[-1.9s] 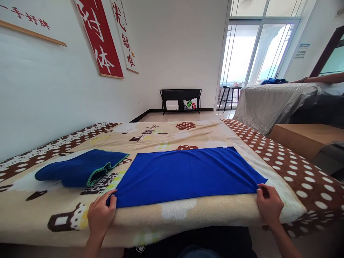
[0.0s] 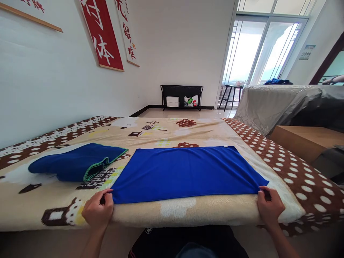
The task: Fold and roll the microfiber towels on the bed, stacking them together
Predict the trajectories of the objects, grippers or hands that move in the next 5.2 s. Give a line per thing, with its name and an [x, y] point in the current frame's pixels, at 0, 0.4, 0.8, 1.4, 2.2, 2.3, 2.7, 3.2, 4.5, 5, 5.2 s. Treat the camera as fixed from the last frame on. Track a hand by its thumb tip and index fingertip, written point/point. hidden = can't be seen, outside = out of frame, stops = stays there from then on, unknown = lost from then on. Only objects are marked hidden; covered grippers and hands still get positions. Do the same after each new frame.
right hand: [261, 191]/[261, 188] [262, 192]/[262, 189] [265, 191]/[265, 187] [262, 183]/[263, 179] [228, 153]/[230, 150] [216, 152]/[217, 149] [193, 156]/[192, 151] [228, 154]/[230, 150] [230, 153]/[233, 150] [212, 152]/[214, 148] [228, 153]/[231, 149]

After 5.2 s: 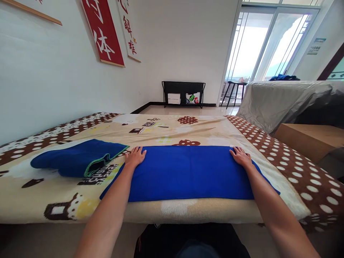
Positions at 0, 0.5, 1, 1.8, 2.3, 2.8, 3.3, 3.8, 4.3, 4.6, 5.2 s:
royal blue microfiber towel: [190, 171] [190, 171] [190, 172] [190, 173] [189, 172] [188, 172] [188, 172] [185, 168] [196, 143] [188, 141] [187, 139]
left hand: [146, 151]/[143, 147] [166, 168]/[166, 160] [120, 196]/[118, 182] [160, 180]/[162, 166] [191, 158]/[189, 152] [192, 150]/[190, 146] [193, 145]/[190, 141] [175, 120]/[174, 118] [146, 98]/[144, 94] [133, 93]/[133, 86] [135, 98]/[132, 94]
right hand: [230, 151]/[233, 147] [218, 169]/[217, 160] [256, 188]/[258, 178] [237, 203]/[233, 191] [200, 201]/[195, 196] [198, 199]/[193, 195] [199, 201]/[193, 196] [230, 176]/[229, 170] [257, 107]/[256, 107] [252, 97]/[254, 93] [241, 97]/[242, 94]

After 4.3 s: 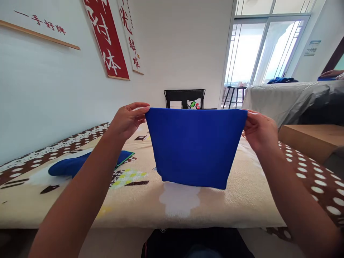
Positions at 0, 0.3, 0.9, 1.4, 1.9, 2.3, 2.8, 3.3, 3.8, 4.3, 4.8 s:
royal blue microfiber towel: [195, 147] [187, 145] [186, 144] [188, 144] [188, 144] [189, 144] [188, 143] [191, 141] [192, 144] [190, 142] [189, 142]
left hand: [150, 110]/[148, 106] [139, 107]/[139, 101] [141, 110]/[138, 107] [145, 108]/[143, 106] [144, 106]/[143, 107] [146, 107]/[145, 107] [145, 107]/[144, 107] [146, 109]/[145, 107] [148, 113]/[145, 110] [147, 112]/[143, 109] [143, 110]/[138, 108]
right hand: [246, 113]/[245, 112] [240, 104]/[241, 101] [231, 104]/[233, 101] [230, 107]/[234, 102] [230, 106]/[234, 105] [231, 108]/[235, 104] [231, 107]/[236, 104] [237, 102]/[240, 100] [235, 105]/[238, 102] [235, 105]/[244, 92] [239, 107]/[234, 103]

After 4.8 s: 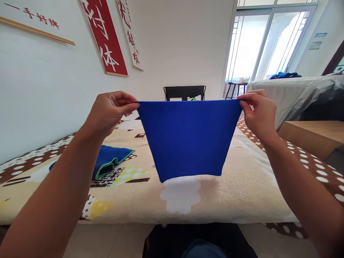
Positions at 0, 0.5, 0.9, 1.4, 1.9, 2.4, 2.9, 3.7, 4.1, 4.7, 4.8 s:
royal blue microfiber towel: [190, 139] [194, 155] [190, 122] [195, 164] [196, 171] [196, 170] [195, 171] [194, 171] [193, 170] [196, 174] [196, 173]
left hand: [141, 107]/[136, 104] [142, 110]/[137, 107] [151, 103]/[144, 103] [160, 189]/[164, 191] [174, 198]/[166, 199] [193, 182]/[195, 172] [181, 196]/[179, 181] [185, 159]/[183, 153] [182, 156]/[180, 151] [180, 149]/[176, 145] [180, 149]/[177, 145]
right hand: [241, 103]/[237, 98] [239, 104]/[237, 104] [236, 97]/[238, 96] [232, 178]/[232, 181] [222, 193]/[226, 191] [197, 181]/[195, 172] [217, 192]/[219, 179] [193, 158]/[194, 152] [205, 153]/[206, 148] [208, 148]/[210, 144] [209, 148]/[211, 144]

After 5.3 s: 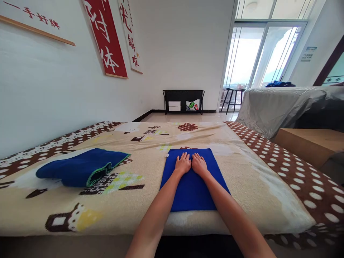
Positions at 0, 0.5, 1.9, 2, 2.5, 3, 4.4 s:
left hand: [191, 160]/[190, 155] [194, 191]/[196, 180] [171, 217]/[181, 205] [164, 214]/[173, 204] [158, 209]/[160, 207] [157, 203]/[157, 202] [171, 221]/[174, 205]
right hand: [193, 161]/[192, 155] [198, 191]/[193, 181] [220, 216]/[214, 205] [226, 214]/[220, 204] [234, 207]/[231, 202] [231, 197]/[232, 197] [224, 200]/[230, 199]

